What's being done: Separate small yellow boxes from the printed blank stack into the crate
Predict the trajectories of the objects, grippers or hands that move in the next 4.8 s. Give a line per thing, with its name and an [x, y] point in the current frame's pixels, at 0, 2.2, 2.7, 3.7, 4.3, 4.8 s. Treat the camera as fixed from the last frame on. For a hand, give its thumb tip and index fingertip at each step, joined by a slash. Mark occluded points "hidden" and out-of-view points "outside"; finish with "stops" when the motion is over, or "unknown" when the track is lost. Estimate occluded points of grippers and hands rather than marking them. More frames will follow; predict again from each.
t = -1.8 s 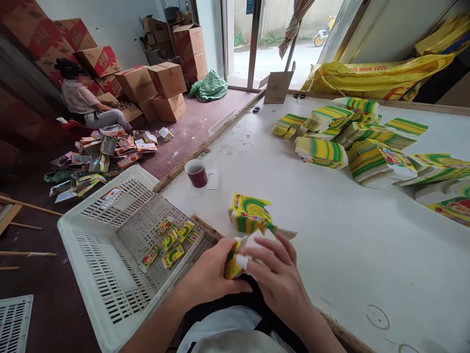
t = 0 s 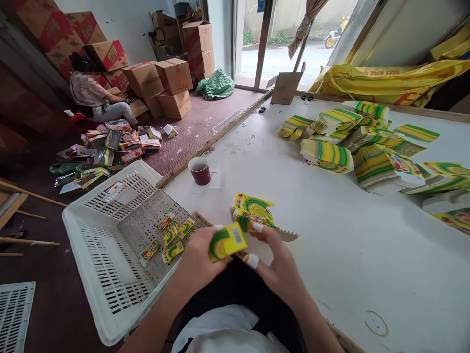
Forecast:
small yellow-green printed box: [254, 208] [234, 234] [234, 254] [256, 252] [248, 243] [174, 211]
right hand: [251, 245]/[253, 227] [237, 258]/[243, 239] [269, 252]/[252, 255] [261, 253]/[255, 225] [261, 250]/[251, 243] [269, 220]/[268, 216]

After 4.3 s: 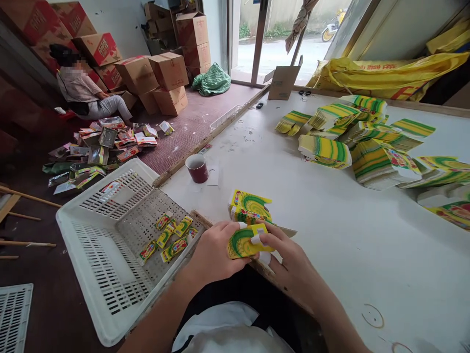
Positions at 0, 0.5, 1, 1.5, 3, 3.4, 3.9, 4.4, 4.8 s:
small yellow-green printed box: [248, 242] [171, 210] [158, 236] stops
small yellow-green printed box: [251, 204] [254, 204] [239, 230] [239, 241] [238, 250] [255, 251] [247, 252] [245, 245] [209, 220]
left hand: [250, 255]/[245, 229] [197, 232]/[182, 215] [242, 232]/[245, 218] [242, 243]/[256, 225] [198, 237]/[230, 211] [259, 267]/[253, 230] [250, 255]/[249, 229] [244, 256]/[242, 232] [213, 236]/[200, 214]
right hand: [260, 248]/[250, 241] [268, 217]/[267, 214] [267, 241]/[262, 241] [256, 247]/[255, 249] [271, 249]/[259, 255] [262, 239]/[262, 215] [252, 250]/[243, 229] [254, 256]/[245, 245] [258, 229]/[265, 209]

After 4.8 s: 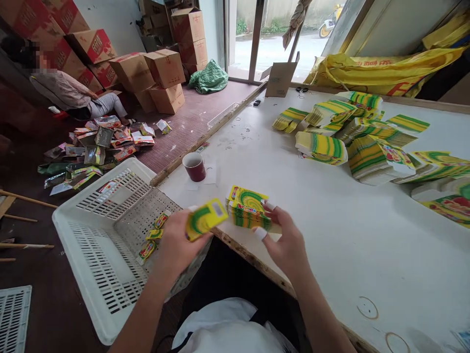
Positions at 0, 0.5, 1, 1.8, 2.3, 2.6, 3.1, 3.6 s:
small yellow-green printed box: [248, 199] [249, 205] [214, 231] [229, 236] [231, 256] [249, 248] [253, 254] [244, 242]
left hand: [210, 234]/[197, 212] [227, 244]/[220, 224] [209, 224]/[228, 222] [239, 234]/[230, 224] [206, 245]/[225, 210] [250, 266]/[247, 231] [246, 270]/[253, 238] [240, 252]/[237, 232]
right hand: [255, 226]/[262, 206] [268, 222]/[267, 220] [227, 264]/[238, 246] [235, 251]/[241, 245] [264, 250]/[253, 261] [261, 244]/[275, 211] [258, 247]/[244, 218] [255, 248]/[246, 225]

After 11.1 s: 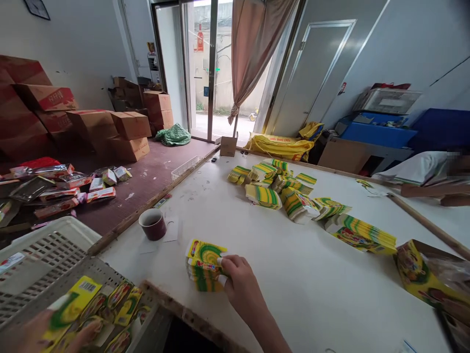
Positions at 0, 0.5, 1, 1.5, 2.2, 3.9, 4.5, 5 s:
small yellow-green printed box: [207, 255] [210, 257] [213, 269] [214, 260] [198, 299] [194, 313] [202, 319] [223, 317]
right hand: [231, 276]/[217, 263] [231, 272]/[221, 264] [240, 281]/[229, 274] [240, 280]/[234, 274] [218, 312]/[224, 308] [202, 337]/[202, 320] [230, 314]/[213, 327] [231, 291]/[239, 260]

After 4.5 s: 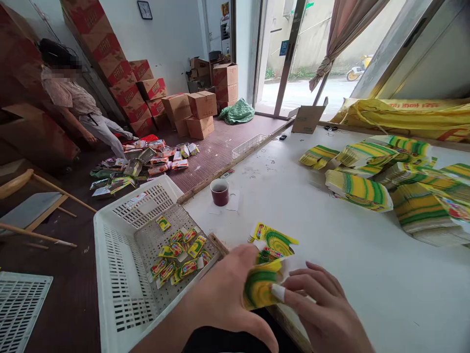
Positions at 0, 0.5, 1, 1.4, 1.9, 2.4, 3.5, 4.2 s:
small yellow-green printed box: [264, 282] [282, 292] [269, 283] [261, 277] [260, 272] [192, 238] hidden hidden
small yellow-green printed box: [275, 239] [275, 239] [275, 239] [275, 239] [275, 239] [276, 240] [259, 273] [263, 274]
left hand: [278, 339]/[267, 253] [287, 322]/[278, 265] [273, 313]/[275, 273] [258, 289]/[255, 263] [266, 291]/[257, 264] [205, 249]/[195, 234] [275, 281]/[288, 259] [243, 265]/[274, 267]
right hand: [295, 294]/[275, 295] [298, 275]/[306, 250] [269, 294]/[265, 263] [278, 287]/[278, 258] [271, 284]/[268, 272] [298, 260]/[293, 251] [272, 281]/[278, 266] [266, 298]/[276, 261]

